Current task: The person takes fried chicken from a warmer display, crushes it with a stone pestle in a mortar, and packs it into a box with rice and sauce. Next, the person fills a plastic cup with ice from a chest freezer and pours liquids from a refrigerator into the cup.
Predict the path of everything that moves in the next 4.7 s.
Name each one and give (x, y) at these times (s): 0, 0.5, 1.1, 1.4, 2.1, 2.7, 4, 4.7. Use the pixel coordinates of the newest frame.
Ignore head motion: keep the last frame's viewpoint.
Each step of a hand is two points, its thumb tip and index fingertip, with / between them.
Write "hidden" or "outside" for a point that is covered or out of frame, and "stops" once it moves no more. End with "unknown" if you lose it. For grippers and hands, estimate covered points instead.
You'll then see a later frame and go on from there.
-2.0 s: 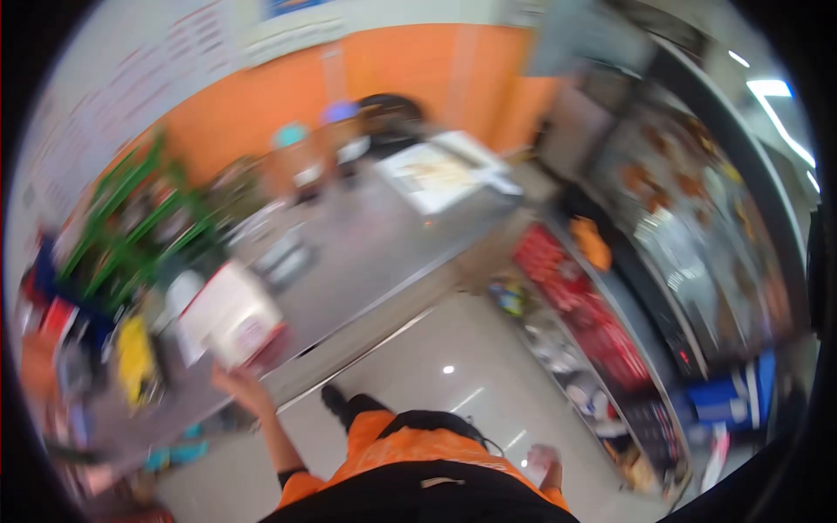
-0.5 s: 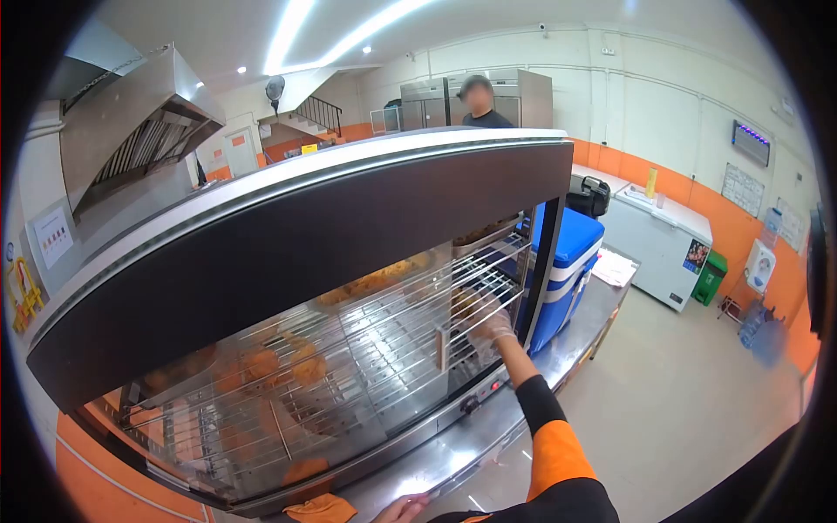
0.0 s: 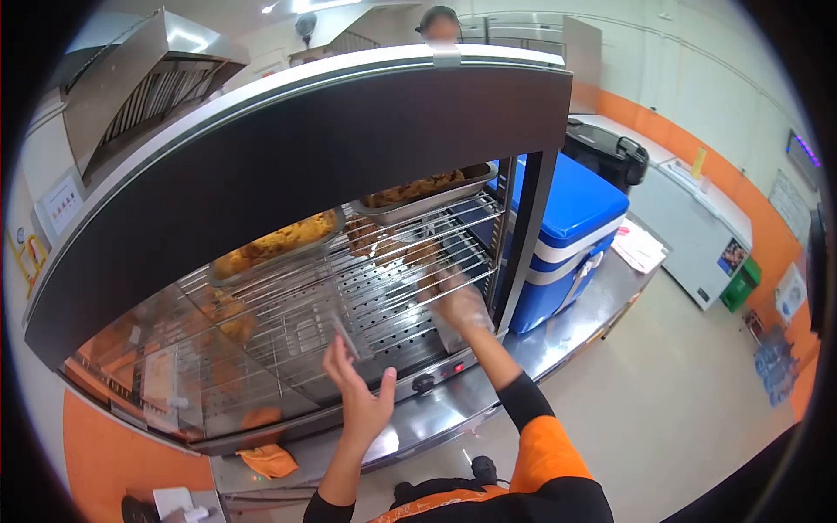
fried chicken piece: (434, 281) (490, 433) hidden hidden (135, 522) outside stops
sliding glass warmer door: (268, 343) (292, 332) (377, 281) (308, 279) stops
stone pestle: hidden hidden hidden outside outside outside outside (129, 521)
left hand: (389, 373)/(336, 336) (494, 333)/(424, 311) (551, 326)/(512, 280) (415, 489)/(412, 467) unknown
right hand: (427, 297)/(437, 277) (493, 435)/(483, 430) (473, 455)/(469, 448) (390, 496)/(389, 488) outside/(125, 521) outside outside outside

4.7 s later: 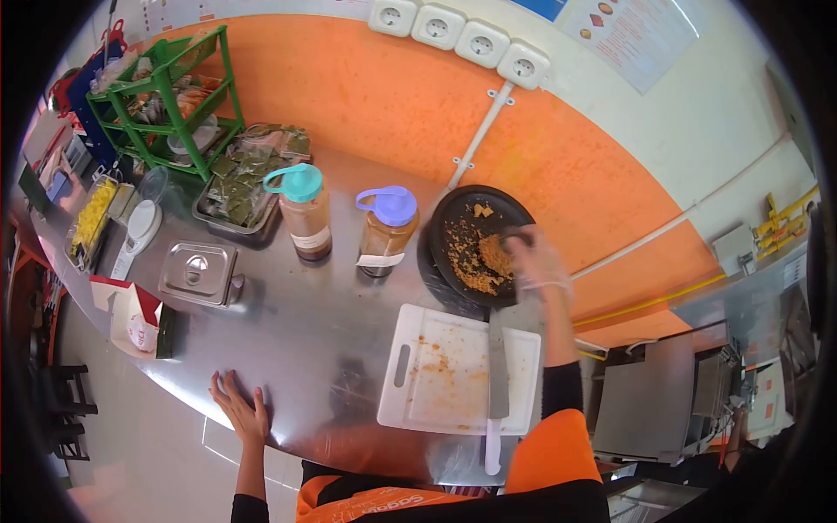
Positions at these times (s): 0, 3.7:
stone pestle: (521, 255) (539, 259)

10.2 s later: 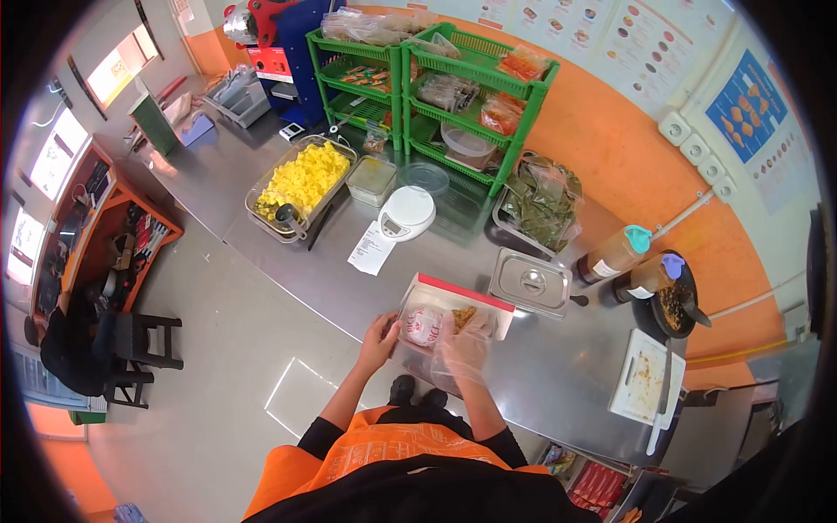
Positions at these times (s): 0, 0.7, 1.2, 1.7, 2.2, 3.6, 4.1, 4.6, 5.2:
red and white takeout box with rice: (447, 327) (446, 319) (446, 319) (446, 319) (446, 319) (442, 316) (428, 302) (358, 291) (358, 291)
small clear sauce bag: (375, 140) (375, 140) (375, 140) (375, 140) (375, 140) (374, 141) (374, 138) (322, 271) (324, 293)
left hand: (400, 324)/(398, 314) (329, 231)/(342, 226) (379, 35)/(387, 22) (427, 48)/(428, 36) (428, 24)/(423, 19) (362, 142)/(369, 129) (366, 124)/(366, 124) (296, 259)/(315, 254) (311, 284)/(320, 291)
right hand: (451, 317)/(483, 310) (448, 337)/(459, 330) (410, 361)/(419, 372) (398, 361)/(406, 375) (397, 362)/(404, 375) (436, 306)/(437, 303) (434, 317)/(448, 309) (300, 274)/(307, 279) (292, 289)/(299, 273)

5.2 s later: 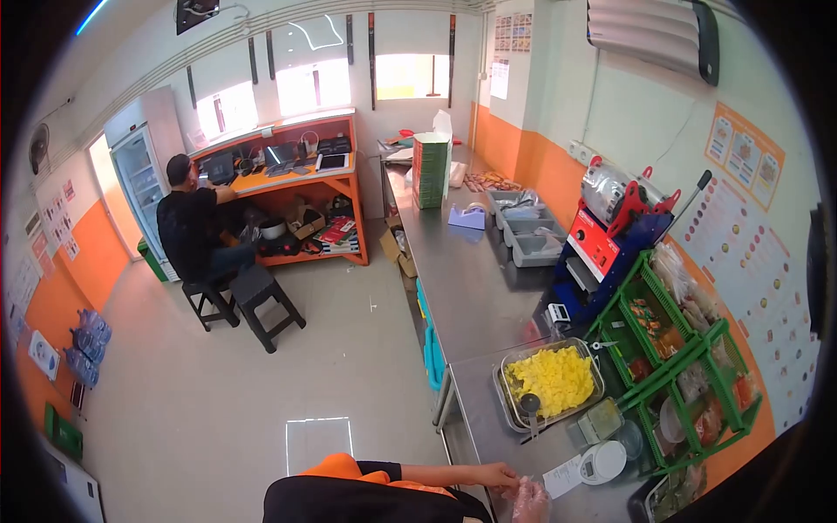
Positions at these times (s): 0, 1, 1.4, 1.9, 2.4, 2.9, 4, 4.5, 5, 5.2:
small clear sauce bag: (513, 490) (516, 493) (544, 480) (569, 467) (574, 469) (575, 469) (575, 483) (580, 487) (578, 487) (584, 481)
left hand: (519, 486)/(517, 492) (520, 485)/(511, 486) (522, 476)/(533, 470) (547, 454)/(554, 457) (554, 463)/(557, 461) (562, 465)/(562, 465) (560, 470)/(561, 475) (564, 477)/(564, 480) (561, 482)/(563, 482) (561, 467)/(563, 466)
right hand: (516, 491)/(524, 477) (526, 500)/(530, 503) (546, 486)/(548, 492) (578, 485)/(584, 480) (571, 490)/(575, 476) (572, 489)/(575, 478) (564, 492)/(573, 482) (563, 494)/(572, 487) (564, 496)/(573, 489) (573, 501)/(582, 496)

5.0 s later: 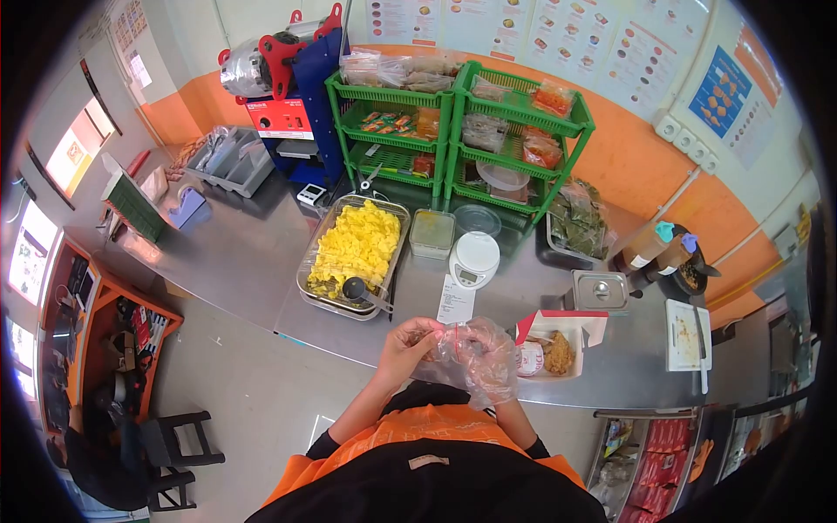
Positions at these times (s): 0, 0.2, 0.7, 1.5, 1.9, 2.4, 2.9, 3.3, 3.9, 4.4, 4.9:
small clear sauce bag: (442, 343) (438, 334) (425, 322) (434, 328) (432, 321) (433, 338) (460, 353) (455, 357) stops
left hand: (439, 333)/(441, 330) (422, 323)/(424, 318) (411, 310)/(413, 308) (421, 315)/(423, 314) (416, 309)/(419, 307) (426, 330)/(424, 319) (445, 348)/(449, 346) (446, 352)/(447, 351) (446, 353)/(446, 352) (452, 360)/(452, 357) (445, 361)/(447, 358)
right hand: (456, 342)/(454, 330) (468, 339)/(471, 328) (512, 391)/(514, 382) outside/(505, 519) (543, 460)/(552, 445) (467, 377)/(472, 362) (482, 358)/(478, 356) (475, 361)/(470, 358) (472, 362)/(470, 360) (465, 363)/(464, 363) (463, 365)/(461, 363)

